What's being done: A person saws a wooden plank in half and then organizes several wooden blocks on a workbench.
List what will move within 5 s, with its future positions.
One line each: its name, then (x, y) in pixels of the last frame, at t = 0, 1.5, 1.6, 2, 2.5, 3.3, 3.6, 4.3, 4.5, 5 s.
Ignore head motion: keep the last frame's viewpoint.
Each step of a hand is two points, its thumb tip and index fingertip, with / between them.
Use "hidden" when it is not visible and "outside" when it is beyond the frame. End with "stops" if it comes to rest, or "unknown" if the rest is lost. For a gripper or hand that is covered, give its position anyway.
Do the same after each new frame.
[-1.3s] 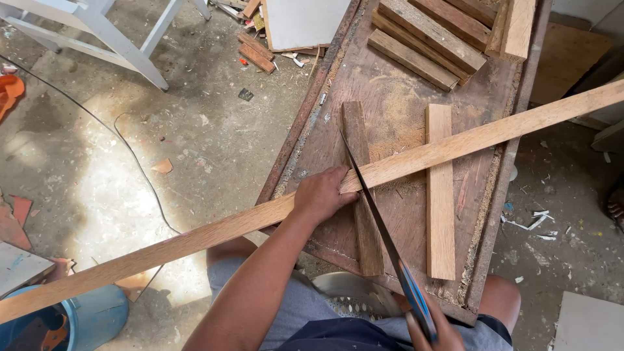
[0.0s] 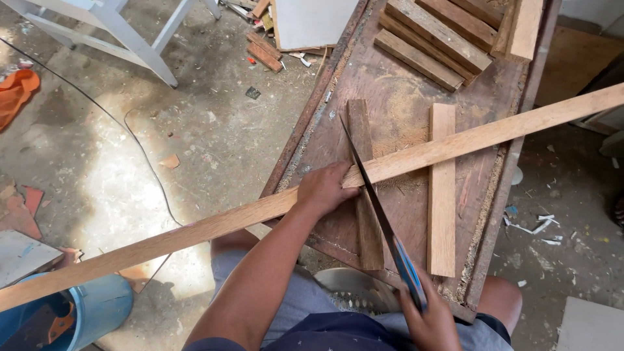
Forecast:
hand saw with blue handle: (388, 232) (404, 276) (389, 244) (390, 241) (379, 211) (399, 259) (376, 203) (370, 188) (378, 218) (377, 208)
right hand: (403, 292)/(407, 270) (426, 307)/(416, 295) (410, 308)/(416, 285) (410, 303)/(415, 277) (395, 270)/(399, 249) (416, 323)/(423, 294) (394, 264)/(398, 242) (385, 244)/(389, 224) (392, 275)/(397, 249) (394, 268)/(399, 244)

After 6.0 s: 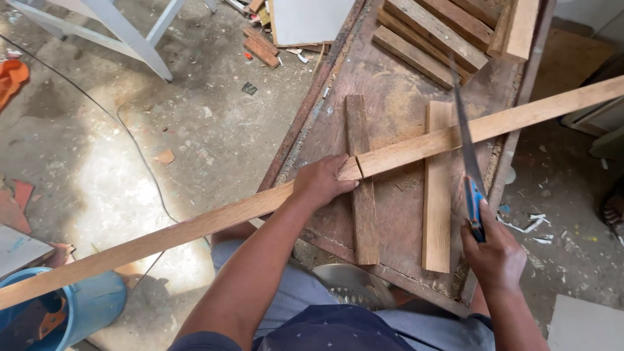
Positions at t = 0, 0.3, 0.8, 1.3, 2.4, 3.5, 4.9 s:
hand saw with blue handle: (470, 161) (459, 171) (459, 171) (459, 171) (369, 183) (392, 248) (377, 204)
dark brown wooden block: (362, 182) (362, 182) (333, 195) stops
right hand: (461, 226)/(478, 205) (350, 237)/(377, 206) (338, 252)/(357, 218) (413, 238)/(426, 215) (390, 253)/(397, 220) (414, 316)/(419, 289) (397, 264)/(400, 241)

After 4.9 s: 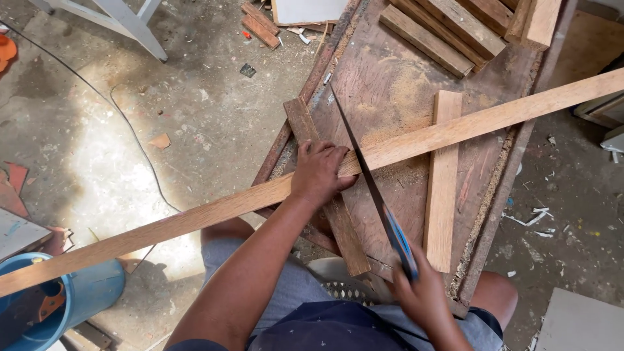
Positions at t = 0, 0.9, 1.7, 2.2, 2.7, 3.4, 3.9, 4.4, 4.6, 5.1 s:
hand saw with blue handle: (378, 200) (375, 193) (395, 246) (380, 202) (365, 169) (365, 178) (364, 167) (387, 222) (364, 169) (368, 179)
right hand: (397, 264)/(402, 239) (391, 253)/(395, 228) (418, 316)/(423, 286) (396, 265)/(399, 237) (381, 230)/(382, 209) (383, 240)/(385, 211) (380, 225)/(383, 206) (404, 282)/(408, 250) (383, 231)/(384, 207) (385, 240)/(389, 216)

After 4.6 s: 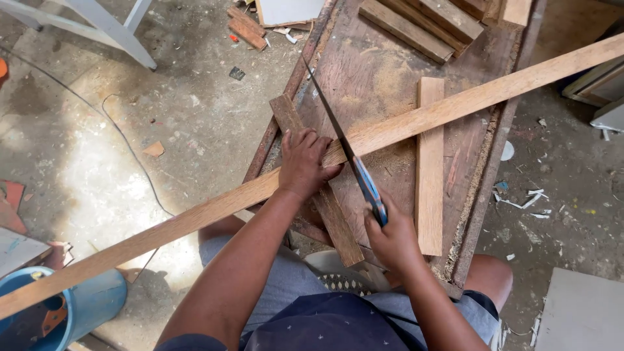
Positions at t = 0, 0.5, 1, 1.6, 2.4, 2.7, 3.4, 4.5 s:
hand saw with blue handle: (351, 158) (356, 167) (376, 209) (416, 216) (431, 213) (418, 188) (387, 174) (392, 181)
long light wooden plank: (226, 204) (226, 203) (229, 201) (194, 219) (177, 226) (174, 225) (152, 249) (129, 215)
left hand: (339, 169)/(329, 141) (341, 169)/(330, 139) (344, 171)/(333, 142) (345, 174)/(332, 147) (300, 210)/(272, 152) (248, 220)/(223, 174) (237, 254)/(240, 245) (113, 215)/(136, 203)
right hand: (373, 217)/(373, 194) (376, 227)/(378, 203) (393, 267)/(397, 238) (429, 288)/(438, 261) (440, 287)/(454, 269) (424, 260)/(434, 233) (355, 271)/(339, 236) (347, 221)/(345, 190)

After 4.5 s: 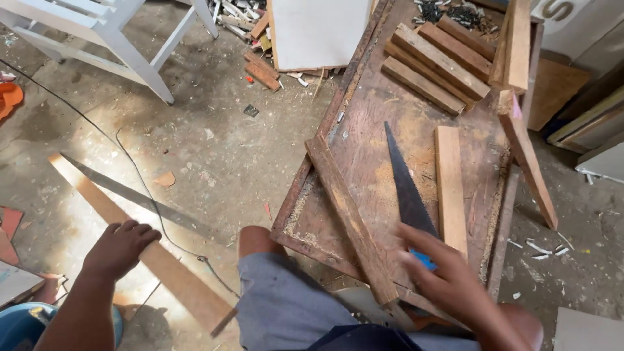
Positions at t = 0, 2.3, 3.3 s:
long light wooden plank: (146, 250) (118, 218) (118, 218)
left hand: (137, 249)/(160, 237) (341, 312)/(327, 300) (380, 216)/(334, 177)
right hand: (402, 260)/(394, 231) (365, 326)/(372, 312) (449, 242)/(471, 234)

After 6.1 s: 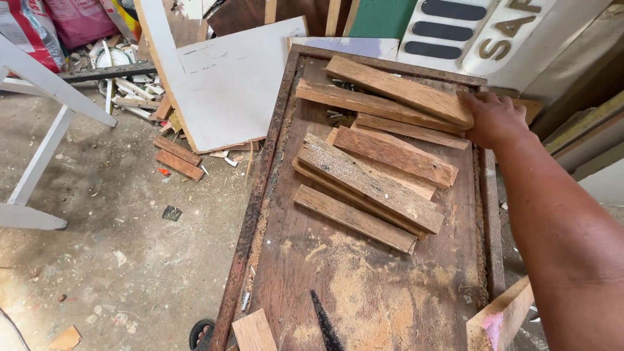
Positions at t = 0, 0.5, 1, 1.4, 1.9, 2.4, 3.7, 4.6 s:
light wooden block: (254, 333) (254, 333) (254, 333) (254, 333) (254, 333) (254, 333) outside outside
thick pale wooden block: (400, 92) (415, 93) stops
stack of weathered wooden blocks: (368, 187) (368, 187) (368, 187) (368, 186) (369, 212) (369, 213) (367, 242) (367, 242)
right hand: (468, 134)/(460, 92) (485, 141)/(484, 113) unknown

